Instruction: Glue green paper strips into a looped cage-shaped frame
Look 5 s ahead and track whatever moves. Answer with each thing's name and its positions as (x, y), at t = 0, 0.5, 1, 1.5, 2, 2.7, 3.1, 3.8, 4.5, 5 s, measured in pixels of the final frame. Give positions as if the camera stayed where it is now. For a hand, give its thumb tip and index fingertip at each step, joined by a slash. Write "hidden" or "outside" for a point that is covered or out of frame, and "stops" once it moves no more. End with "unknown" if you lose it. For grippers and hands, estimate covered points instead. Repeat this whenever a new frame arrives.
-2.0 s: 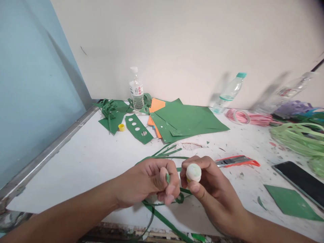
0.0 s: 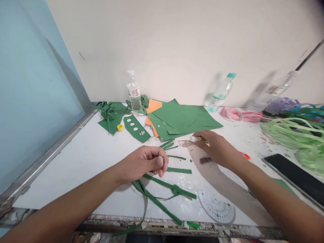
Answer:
yellow glue stick: (199, 140) (193, 134) (194, 141) stops
bundle of green paper strips: (151, 178) (150, 178) (149, 180) (149, 179) (145, 175) (141, 174) (141, 175) (145, 176) stops
small green paper ring: (176, 190) (176, 190) (176, 190) (176, 190) (176, 190) (174, 190) (179, 185) (179, 186) (180, 177) (176, 177)
left hand: (168, 159)/(163, 170) (176, 167)/(166, 175) (178, 167)/(167, 175) (178, 170)/(168, 177) (164, 154)/(160, 166) (147, 133)/(151, 145) (156, 138)/(158, 152) (166, 149)/(162, 160) (171, 154)/(165, 164) (169, 152)/(164, 162)
right hand: (196, 139)/(193, 138) (193, 132)/(197, 131) (197, 137)/(203, 135) (191, 176)/(191, 176) (182, 190)/(171, 187) (181, 189)/(177, 189) (182, 187)/(178, 183) (182, 186)/(180, 186) (180, 180)/(179, 180) (176, 178)/(170, 179)

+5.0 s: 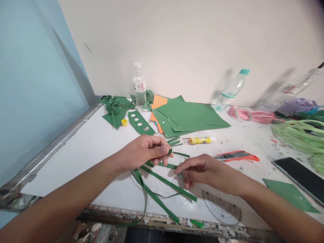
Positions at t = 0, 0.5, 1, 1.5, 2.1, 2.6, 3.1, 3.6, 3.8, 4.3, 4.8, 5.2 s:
small green paper ring: (181, 174) (181, 168) (180, 165) (179, 166) (179, 166) (179, 168) (179, 169) (181, 164) (182, 163) (182, 164) (184, 168) (192, 186)
left hand: (177, 148)/(170, 158) (179, 157)/(173, 165) (179, 164)/(175, 172) (177, 164)/(172, 172) (176, 166)/(171, 173) (175, 168)/(171, 175) (176, 168)/(175, 174) (176, 164)/(174, 170) (177, 167)/(175, 172) (176, 166)/(174, 171) (177, 159)/(175, 168) (169, 139)/(168, 148)
right hand: (181, 175)/(174, 176) (179, 165)/(177, 165) (180, 164)/(180, 164) (180, 163)/(178, 165) (179, 164)/(177, 165) (178, 167)/(177, 166) (177, 165)/(178, 166) (177, 166)/(181, 172) (177, 165)/(181, 170) (176, 167)/(180, 172) (181, 167)/(190, 176) (189, 185)/(206, 195)

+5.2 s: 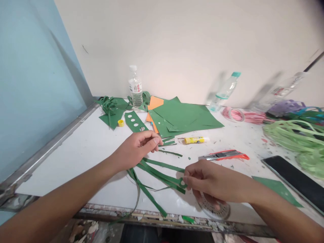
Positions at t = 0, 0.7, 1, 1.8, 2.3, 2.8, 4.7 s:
yellow glue stick: (196, 140) (196, 140) (194, 140) (194, 132) (186, 137) (184, 141) hidden
left hand: (161, 139)/(161, 147) (157, 132)/(158, 141) (159, 138)/(159, 144) (138, 165)/(140, 170) (128, 165)/(132, 168) (140, 154)/(131, 163) (156, 137)/(158, 146)
right hand: (180, 182)/(196, 192) (195, 149)/(201, 159) (204, 138)/(195, 137) (193, 135)/(194, 122) (187, 143)/(186, 130) (185, 145)/(182, 134) unknown

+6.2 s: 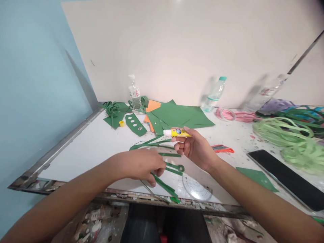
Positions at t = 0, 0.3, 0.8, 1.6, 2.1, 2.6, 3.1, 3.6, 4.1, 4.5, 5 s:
yellow glue stick: (177, 133) (174, 135) (173, 137) (182, 144) (183, 150) (181, 152) (180, 150) (181, 150) stops
left hand: (155, 184)/(157, 180) (161, 182)/(160, 182) (173, 172)/(179, 175) (171, 141)/(166, 145) (173, 142)/(169, 148) (175, 145)/(168, 149) (177, 146)/(168, 152) (179, 145)/(170, 153) (179, 146)/(169, 155) (181, 150)/(169, 154) (177, 143)/(169, 155)
right hand: (181, 127)/(175, 131) (178, 130)/(170, 132) (175, 142)/(167, 139) (183, 139)/(174, 141) (182, 142)/(176, 150) (180, 147)/(176, 153) (179, 153)/(174, 151) (180, 156)/(176, 150) stops

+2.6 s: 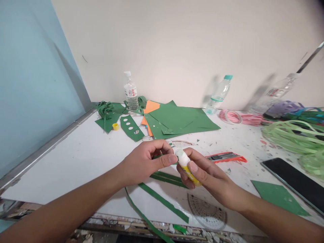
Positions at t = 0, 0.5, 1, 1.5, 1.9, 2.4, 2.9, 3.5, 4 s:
yellow glue stick: (188, 167) (186, 164) (187, 164) (189, 168) (188, 166) (189, 166) (188, 168) (195, 151) (193, 173)
left hand: (181, 158)/(170, 162) (184, 161)/(171, 166) (187, 159)/(174, 169) (188, 163)/(173, 172) (190, 168)/(171, 170) (185, 157)/(172, 172) (187, 163)/(172, 173) (179, 162)/(174, 173) (183, 171)/(173, 175)
right hand: (188, 161)/(181, 169) (185, 168)/(178, 165) (187, 172)/(181, 163) (186, 176)/(181, 165) (184, 172)/(179, 161) (185, 174)/(180, 162) (184, 175)/(180, 164) (194, 154)/(189, 153) (188, 179)/(184, 166)

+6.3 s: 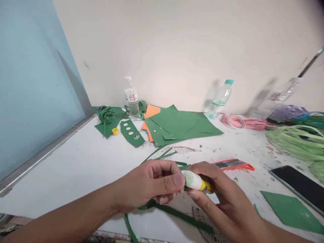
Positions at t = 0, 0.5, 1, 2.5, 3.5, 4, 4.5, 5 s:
yellow glue stick: (196, 182) (197, 182) (197, 182) (198, 147) stops
bundle of green paper strips: (152, 196) (153, 197) (153, 196) (149, 190) (152, 191) (153, 190) (158, 188) (158, 186)
small green paper ring: (202, 189) (202, 189) (202, 189) (202, 189) (201, 172) (203, 171) (195, 181) (190, 173)
left hand: (190, 179)/(175, 190) (193, 178)/(173, 188) (191, 177)/(175, 189) (179, 162)/(169, 175) (186, 179)/(181, 191) (183, 177)/(179, 182) (192, 188)/(186, 187) (185, 179)/(181, 180)
right hand: (190, 188)/(188, 177) (191, 188)/(187, 177) (191, 189)/(187, 177) (199, 173)/(197, 175) (199, 167)/(200, 169) (199, 163)/(201, 167) (195, 171)/(195, 175) (193, 173)/(192, 170)

